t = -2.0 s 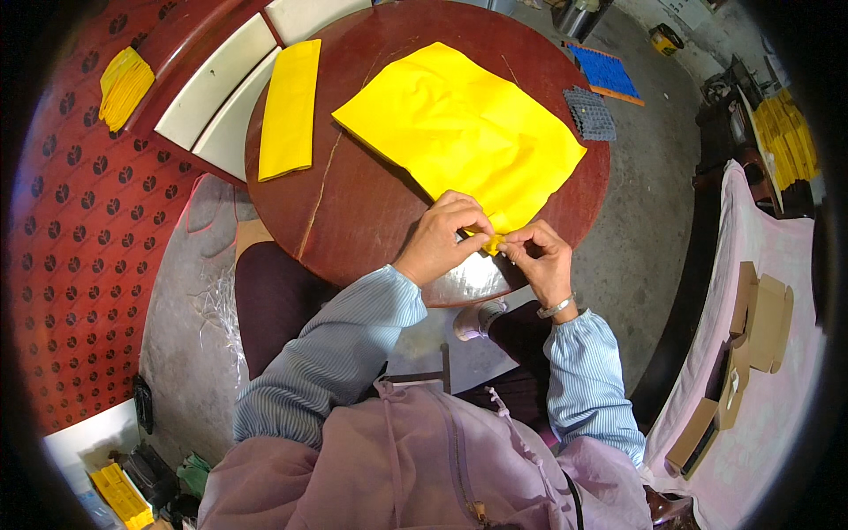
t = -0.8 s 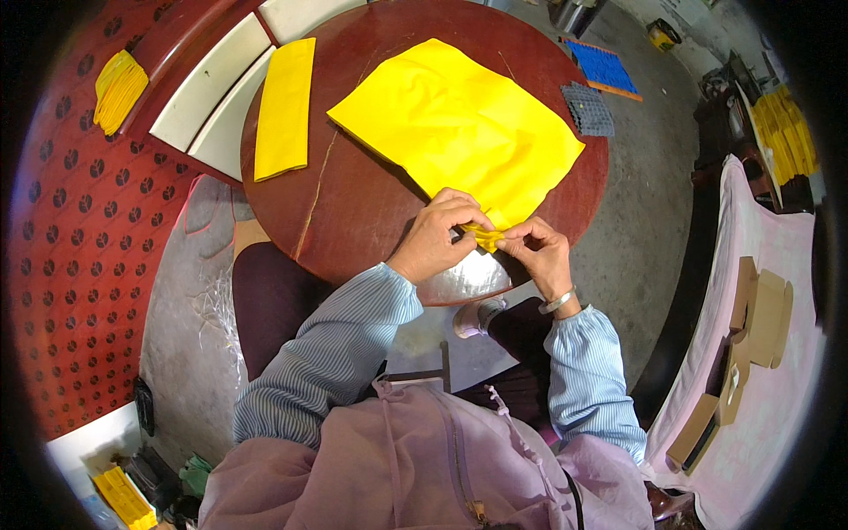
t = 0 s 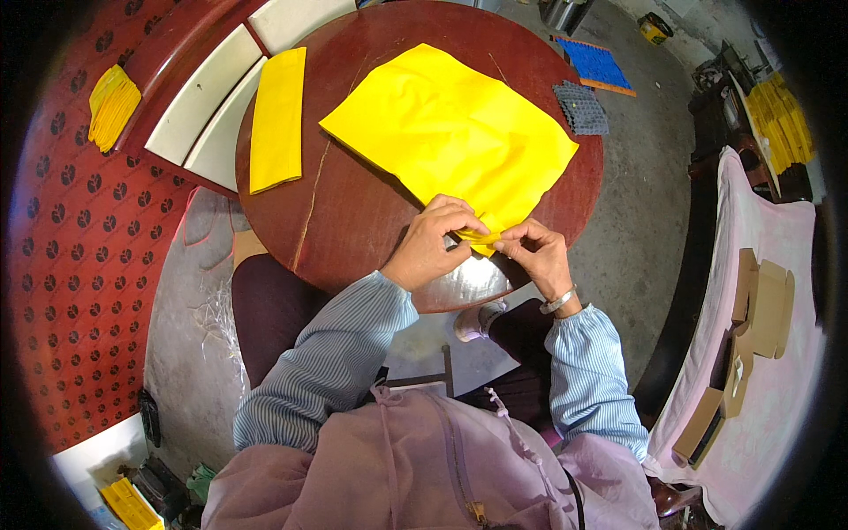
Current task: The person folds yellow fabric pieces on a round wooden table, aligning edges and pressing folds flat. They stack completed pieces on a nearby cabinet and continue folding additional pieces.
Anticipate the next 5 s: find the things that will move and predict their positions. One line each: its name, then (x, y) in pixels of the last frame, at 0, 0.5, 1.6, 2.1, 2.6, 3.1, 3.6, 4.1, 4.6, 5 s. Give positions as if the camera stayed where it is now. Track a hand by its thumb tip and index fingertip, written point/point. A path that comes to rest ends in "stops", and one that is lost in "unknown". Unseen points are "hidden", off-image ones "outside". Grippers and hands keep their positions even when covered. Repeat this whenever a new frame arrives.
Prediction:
left hand: (467, 244)/(478, 232) (470, 244)/(479, 233) (474, 238)/(476, 225) (471, 231)/(473, 229) (472, 239)/(476, 232) (471, 231)/(474, 228) (471, 234)/(479, 234) (470, 234)/(479, 233) (468, 228)/(477, 227) (464, 226)/(472, 226)
right hand: (497, 245)/(499, 240) (497, 245)/(499, 240) (500, 234)/(504, 228) (496, 251)/(499, 240) (494, 248)/(500, 239) (497, 249)/(500, 242) (568, 169)/(569, 161) (579, 141)/(584, 135) (499, 256)/(497, 241) (489, 251)/(490, 240)

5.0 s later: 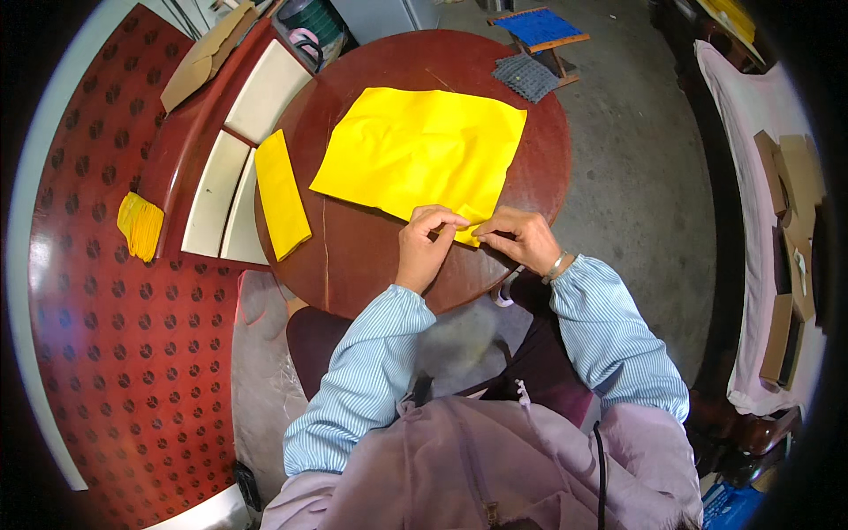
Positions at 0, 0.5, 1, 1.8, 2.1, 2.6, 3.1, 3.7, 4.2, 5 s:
left hand: (454, 227)/(461, 224) (457, 238)/(464, 227) (458, 230)/(457, 225) (459, 229)/(457, 224) (460, 235)/(463, 227) (459, 227)/(458, 221) (462, 238)/(465, 228) (459, 234)/(461, 226) (461, 230)/(458, 225) (466, 240)/(464, 230)

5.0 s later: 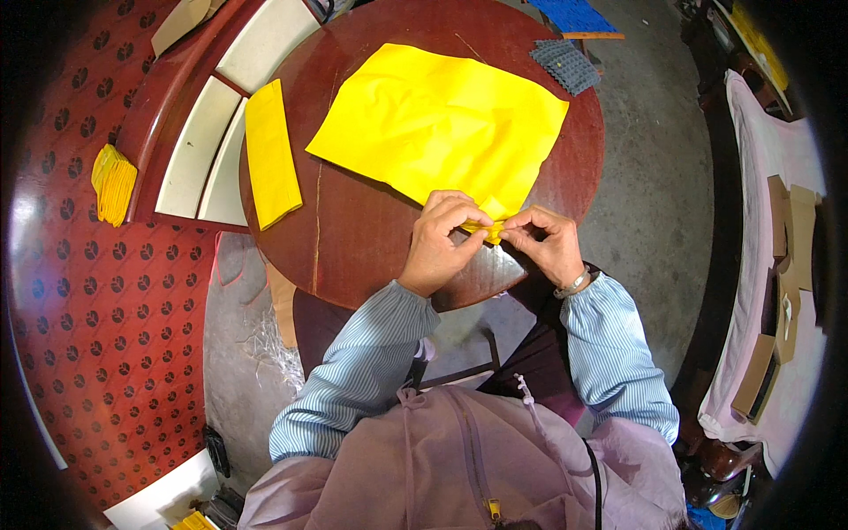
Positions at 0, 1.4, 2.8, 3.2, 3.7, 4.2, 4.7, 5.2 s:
left hand: (482, 233)/(482, 222) (477, 222)/(478, 216) (480, 226)/(480, 219) (475, 220)/(477, 218) (477, 222)/(485, 220) (474, 218)/(478, 211) (466, 220)/(461, 201) (460, 207)/(460, 193)
right hand: (503, 235)/(506, 226) (503, 239)/(505, 228) (503, 236)/(505, 229) (503, 237)/(505, 228) (504, 239)/(509, 234) (503, 229)/(506, 229) (563, 94)/(566, 80) (527, 156)/(532, 157)

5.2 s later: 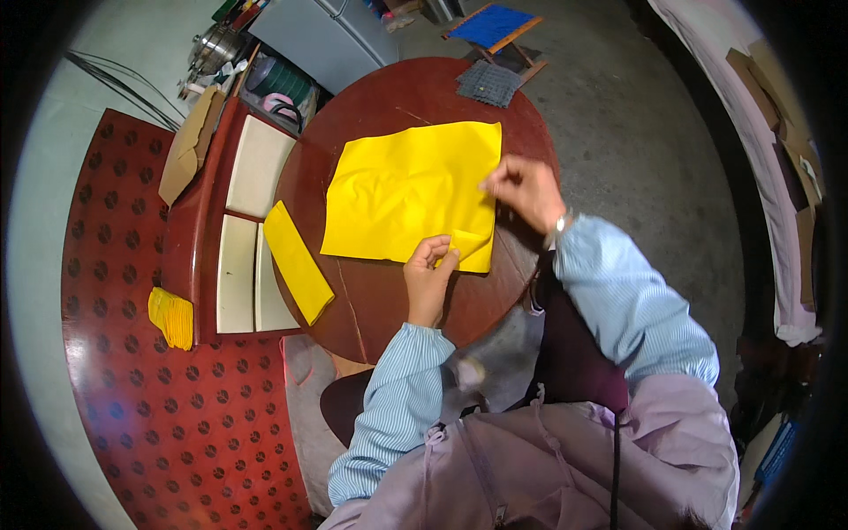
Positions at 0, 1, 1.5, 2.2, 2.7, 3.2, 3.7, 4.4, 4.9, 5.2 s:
right hand: (485, 185)/(491, 184) (458, 246)/(472, 239) (462, 246)/(471, 241) (465, 247)/(471, 245) (468, 247)/(472, 244) (468, 248)/(473, 243) (472, 249)/(477, 241) (457, 248)/(476, 244) stops

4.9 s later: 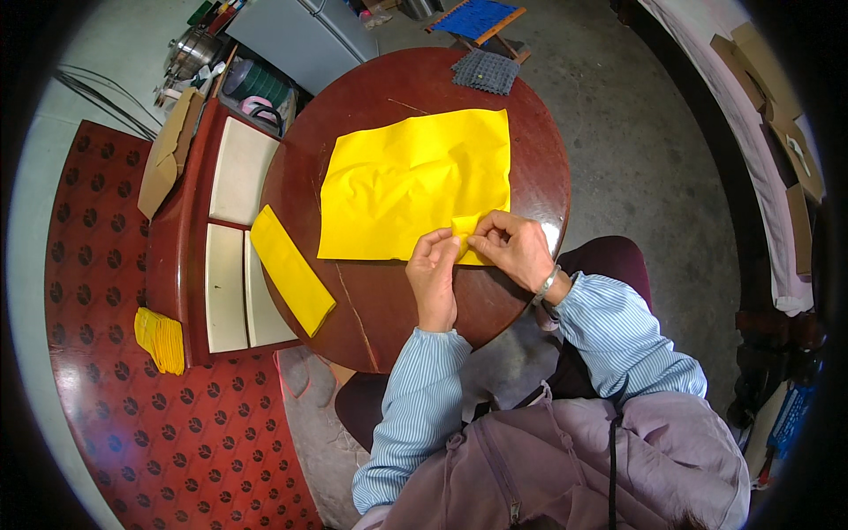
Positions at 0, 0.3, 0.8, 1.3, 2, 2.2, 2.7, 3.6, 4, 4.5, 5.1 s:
large yellow fabric sheets: (417, 187) (417, 187) (418, 187) (418, 186) (421, 188) (421, 190) (446, 219) stops
left hand: (452, 239)/(449, 231) (451, 238)/(449, 232) (456, 240)/(450, 228) (459, 242)/(451, 231) (346, 201)/(333, 186) (340, 199)/(310, 183) (387, 253)/(367, 223) (375, 273)/(373, 254) (385, 271)/(362, 264) (386, 273)/(355, 266) (408, 254)/(409, 222)
right hand: (474, 241)/(484, 235) (474, 241)/(483, 233) (475, 240)/(482, 233) (503, 223)/(500, 197) (491, 250)/(483, 233) (492, 247)/(484, 224) (552, 239)/(535, 220) (537, 182)/(536, 182) (542, 182)/(544, 173) (538, 178)/(544, 155) (532, 172)/(533, 156)

